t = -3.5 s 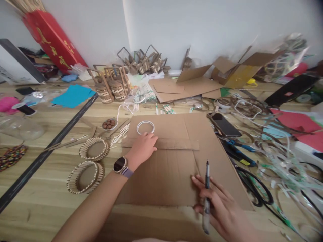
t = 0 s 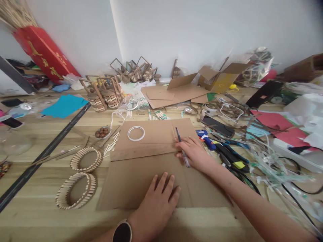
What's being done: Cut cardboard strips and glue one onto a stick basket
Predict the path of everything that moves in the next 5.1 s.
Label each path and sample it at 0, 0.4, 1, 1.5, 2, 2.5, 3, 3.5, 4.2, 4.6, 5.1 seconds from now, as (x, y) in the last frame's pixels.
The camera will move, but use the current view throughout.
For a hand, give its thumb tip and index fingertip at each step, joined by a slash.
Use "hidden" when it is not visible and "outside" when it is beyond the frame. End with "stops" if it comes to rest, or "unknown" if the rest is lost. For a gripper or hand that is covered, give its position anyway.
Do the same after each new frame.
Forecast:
cardboard strip: (147, 151) (155, 170) (170, 187) (173, 189) (178, 189) (176, 192) (174, 193) (174, 193) (172, 194) stops
black pen: (182, 147) (202, 168) (225, 193) (228, 196) stops
left hand: (175, 205)/(179, 188) (178, 207)/(176, 187) (169, 199)/(175, 187) (166, 198)/(174, 188) (164, 195)/(172, 191) (146, 197)/(153, 193) (146, 199)/(152, 194) (148, 199)/(153, 193) (140, 199)/(147, 194) stops
right hand: (179, 153)/(176, 150) (198, 173)/(196, 174) (217, 196)/(212, 196) (222, 198)/(216, 202) (228, 197)/(226, 206) (226, 198)/(223, 204) (224, 198)/(222, 203) (225, 197)/(221, 202) (225, 198)/(222, 202) (226, 200)/(221, 202) (234, 204)/(220, 203)

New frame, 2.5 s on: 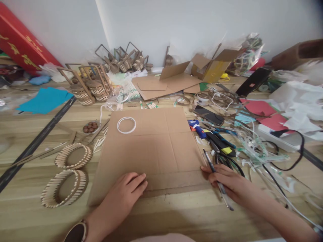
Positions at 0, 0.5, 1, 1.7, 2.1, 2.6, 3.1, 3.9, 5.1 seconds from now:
left hand: (139, 188)/(147, 183) (139, 189)/(145, 184) (141, 189)/(146, 183) (133, 189)/(141, 185) (134, 189)/(141, 184) (135, 189)/(140, 184) (134, 189)/(141, 184) (135, 189)/(141, 183) (129, 188)/(140, 184)
right hand: (214, 181)/(211, 187) (213, 181)/(211, 186) (213, 181)/(210, 185) (213, 181)/(210, 185) (214, 183)/(210, 185) (221, 186)/(209, 186) (216, 184)/(210, 186) (217, 182)/(212, 185) (219, 182)/(209, 182)

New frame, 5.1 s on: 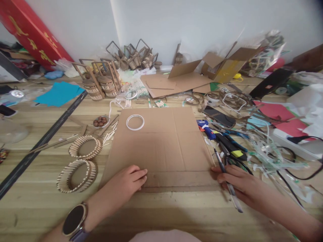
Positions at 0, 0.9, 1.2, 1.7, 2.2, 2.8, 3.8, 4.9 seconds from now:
left hand: (136, 182)/(147, 179) (136, 186)/(142, 183) (136, 183)/(144, 182) (138, 183)/(144, 182) (138, 185)/(143, 182) (137, 185)/(143, 182) (155, 175)/(154, 183) (183, 181)/(181, 185)
right hand: (228, 184)/(217, 184) (226, 186)/(215, 183) (228, 183)/(214, 184) (229, 183)/(215, 184) (227, 184)/(214, 184) (230, 183)/(213, 182) (231, 182)/(212, 180) unknown

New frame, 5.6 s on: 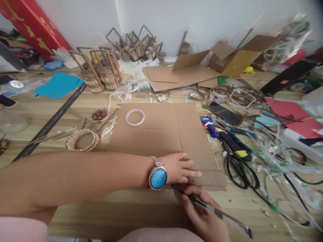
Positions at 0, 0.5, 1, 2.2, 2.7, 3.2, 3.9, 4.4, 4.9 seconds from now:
cardboard strip: (179, 177) (178, 177) (177, 177) (176, 177) (176, 177) (176, 177) (171, 176) (175, 177) (176, 176)
black pen: (212, 210) (231, 208) (274, 216) (287, 216) (230, 205) (269, 222) (228, 207) (202, 197) (147, 201)
left hand: (178, 179)/(176, 183) (176, 177)/(177, 182) (174, 174)/(176, 183) (175, 175)/(177, 180) (174, 177)/(178, 181) (176, 175)/(177, 181) (134, 166)/(161, 177) (131, 165)/(159, 177) (136, 163)/(160, 178)
right hand: (186, 194)/(185, 196) (201, 192)/(201, 194) (244, 201)/(246, 202) (243, 197)/(248, 199) (204, 189)/(203, 195) (242, 196)/(235, 186) unknown

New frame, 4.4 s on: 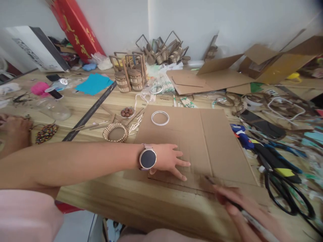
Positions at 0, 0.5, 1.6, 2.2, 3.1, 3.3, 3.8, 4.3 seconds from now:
large cardboard sheet: (192, 148) (192, 148) (192, 148) (192, 148) (192, 148) (192, 148) (190, 146) (200, 150)
cardboard strip: (201, 184) (203, 183) (201, 182) (203, 183) (198, 182) (196, 179) (192, 169) (186, 177)
black pen: (241, 210) (177, 201) hidden (174, 198) (251, 202) (222, 201) (227, 192) (210, 196)
left hand: (154, 163)/(183, 180) (159, 162)/(183, 182) (153, 163)/(182, 183) (156, 164)/(180, 184) (157, 164)/(182, 182) (164, 167)/(180, 172) (127, 180)/(130, 171) (136, 185)/(141, 178)
right hand: (220, 203)/(211, 191) (160, 189)/(154, 188) unknown

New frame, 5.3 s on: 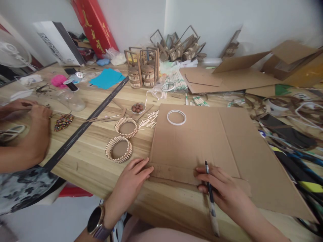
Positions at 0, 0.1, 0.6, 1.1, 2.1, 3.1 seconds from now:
black pen: (211, 198) (211, 198) (211, 199) (211, 200) (211, 201) (171, 193)
left hand: (146, 172)/(153, 168) (146, 173)/(153, 168) (144, 173)/(152, 168) (144, 174)/(152, 169) (148, 169)/(159, 172) (153, 171)/(152, 176)
right hand: (202, 182)/(197, 181) (201, 183)/(197, 180) (202, 183)/(197, 182) (203, 183)/(196, 183) (204, 184)/(194, 183) (154, 182)/(150, 183)

